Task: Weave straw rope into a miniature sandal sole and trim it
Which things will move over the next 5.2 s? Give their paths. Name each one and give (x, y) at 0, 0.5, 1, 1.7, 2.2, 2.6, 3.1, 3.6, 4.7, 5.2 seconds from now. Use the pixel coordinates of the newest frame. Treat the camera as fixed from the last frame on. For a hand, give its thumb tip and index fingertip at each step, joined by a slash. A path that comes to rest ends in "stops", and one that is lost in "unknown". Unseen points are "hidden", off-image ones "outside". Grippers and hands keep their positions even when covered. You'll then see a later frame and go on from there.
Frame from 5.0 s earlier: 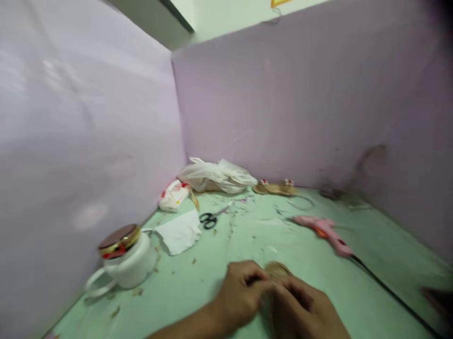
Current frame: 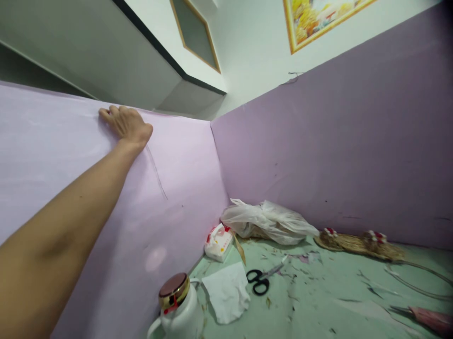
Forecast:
thin thread: (157, 174) (143, 138) hidden hidden outside (326, 320) (307, 328) outside outside outside
left hand: (142, 125)/(135, 122) (153, 167)/(154, 170) (278, 311)/(278, 322) outside outside (264, 253)/(261, 254) (247, 254)/(243, 247) outside outside outside

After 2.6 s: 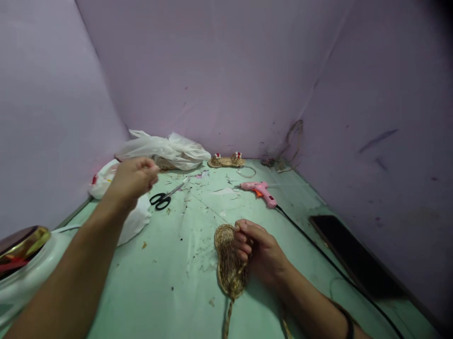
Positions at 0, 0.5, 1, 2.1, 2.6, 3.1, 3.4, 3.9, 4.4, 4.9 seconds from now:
thin thread: (202, 202) (190, 213) (226, 226) (219, 224) (218, 225) (220, 225) (222, 227) (223, 232) (225, 233) (221, 230)
left hand: (159, 172)/(156, 174) (142, 180)/(140, 177) (227, 233)/(221, 240) (215, 223)/(215, 232) (213, 224)/(212, 233) (216, 223)/(214, 233) (218, 229)/(215, 238) (216, 234)/(214, 243) (221, 234)/(221, 242) (219, 229)/(217, 237)
right hand: (239, 225)/(241, 234) (238, 226)/(238, 233) (233, 226)/(237, 237) (233, 225)/(230, 229) (230, 227)/(224, 228) (230, 228)/(227, 232) (230, 229)/(228, 232) (231, 227)/(225, 230) (226, 233)/(226, 243) (225, 240)/(222, 252)

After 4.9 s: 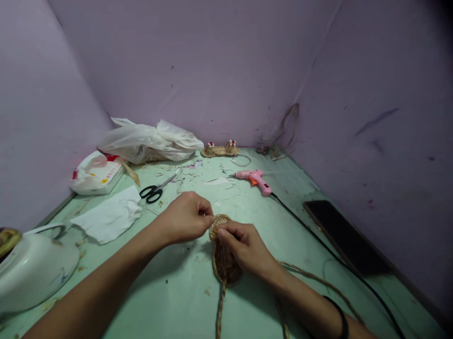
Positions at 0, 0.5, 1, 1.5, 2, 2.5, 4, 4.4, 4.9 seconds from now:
twisted straw rope: (221, 305) (224, 303) (227, 305) (231, 305) (232, 307) (228, 307) (231, 306) (231, 304) (231, 300)
thin thread: (214, 221) (220, 221) (225, 220) (226, 220) (227, 219) (228, 218) (227, 217) (233, 217) (225, 208)
left hand: (212, 220)/(210, 228) (215, 226)/(213, 235) (222, 219)/(215, 228) (220, 218)/(216, 231) (235, 223)/(231, 238) (227, 213)/(220, 221) (223, 212)/(220, 215) (225, 216)/(225, 217) (223, 211)/(222, 198)
right hand: (218, 231)/(216, 243) (230, 220)/(231, 230) (232, 224)/(232, 236) (232, 223)/(232, 235) (227, 226)/(229, 238) (235, 217)/(234, 229) (234, 214)/(236, 225) (239, 207)/(238, 214) (237, 208)/(235, 215)

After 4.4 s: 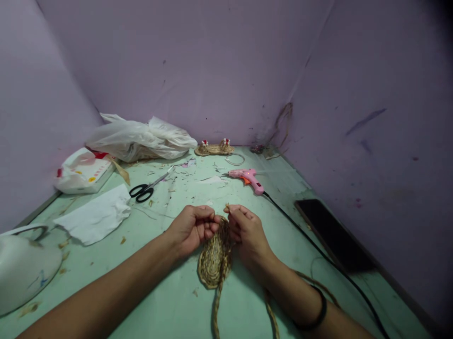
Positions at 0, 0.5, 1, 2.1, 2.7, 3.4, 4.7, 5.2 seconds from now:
twisted straw rope: (217, 305) (217, 301) (291, 270) (222, 299) (216, 306) (218, 306) (213, 314) (217, 315)
thin thread: (222, 217) (215, 207) (186, 208) (224, 211) (219, 215) (217, 218) (212, 210) (214, 213)
left hand: (215, 215)/(215, 217) (213, 210)/(212, 197) (177, 182)/(175, 182) (230, 211)/(223, 219) (214, 216)/(208, 216) (212, 217)/(207, 218) (211, 210)/(205, 213) (212, 213)/(200, 213)
right hand: (229, 207)/(228, 213) (227, 207)/(225, 214) (226, 206)/(223, 217) (229, 214)/(220, 219) (225, 218)/(224, 223) (221, 227)/(218, 226) (224, 226)/(224, 215) (218, 218)/(210, 222)

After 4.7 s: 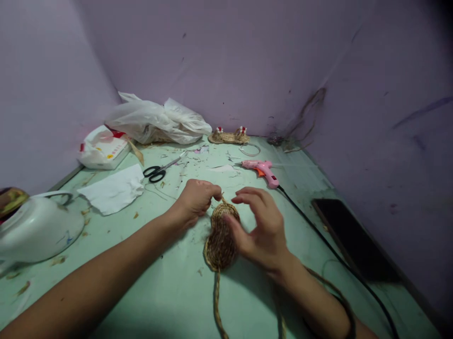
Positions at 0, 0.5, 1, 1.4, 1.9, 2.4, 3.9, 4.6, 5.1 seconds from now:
twisted straw rope: (217, 294) (221, 295) (220, 294) (218, 295) (217, 288) (217, 289) (218, 282) stops
thin thread: (222, 196) (224, 200) (226, 204) (224, 213) (225, 211) (226, 208) (244, 199) (239, 201) (233, 205)
left hand: (221, 196)/(215, 198) (222, 200)/(210, 198) (223, 206)/(215, 203) (225, 214)/(218, 214) (225, 207)/(219, 213) (226, 193)/(235, 184) (235, 200)/(240, 200) (233, 202)/(240, 210) (229, 207)/(232, 214)
right hand: (234, 213)/(235, 202) (228, 205)/(220, 208) (231, 210)/(235, 213) (225, 216)/(231, 218) (223, 221)/(231, 217) (225, 219)/(232, 218) (252, 195)/(251, 196) (241, 204)/(238, 206) (235, 207)/(231, 206)

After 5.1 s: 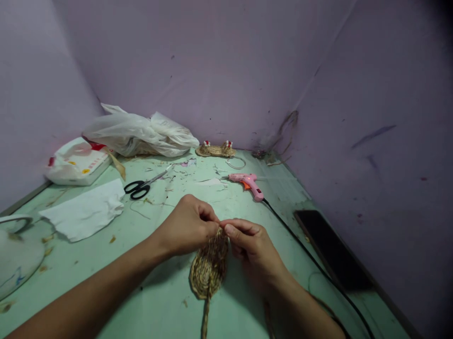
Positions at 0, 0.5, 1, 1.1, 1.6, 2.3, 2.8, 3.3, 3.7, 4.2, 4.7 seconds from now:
thin thread: (221, 224) (220, 225) (222, 223) (221, 223) (222, 224) (197, 208) (217, 218) (224, 225) (225, 226) (200, 209) (204, 215)
left hand: (216, 227)/(220, 234) (220, 227)/(221, 228) (219, 224)/(220, 232) (216, 224)/(218, 233) (221, 222)/(213, 227) (189, 192)/(185, 202) (207, 218)/(203, 228) (219, 226)/(222, 238) (217, 226)/(217, 236) (194, 195)/(187, 199) (207, 223)/(203, 230)
right hand: (223, 227)/(219, 225) (230, 231)/(223, 229) (224, 225)/(220, 224) (223, 227)/(219, 224) (226, 231)/(221, 223) (241, 217)/(240, 221) (240, 215)/(241, 220) (227, 220)/(227, 230) (224, 230)/(219, 228) (255, 202)/(251, 208) (218, 233)/(220, 240)

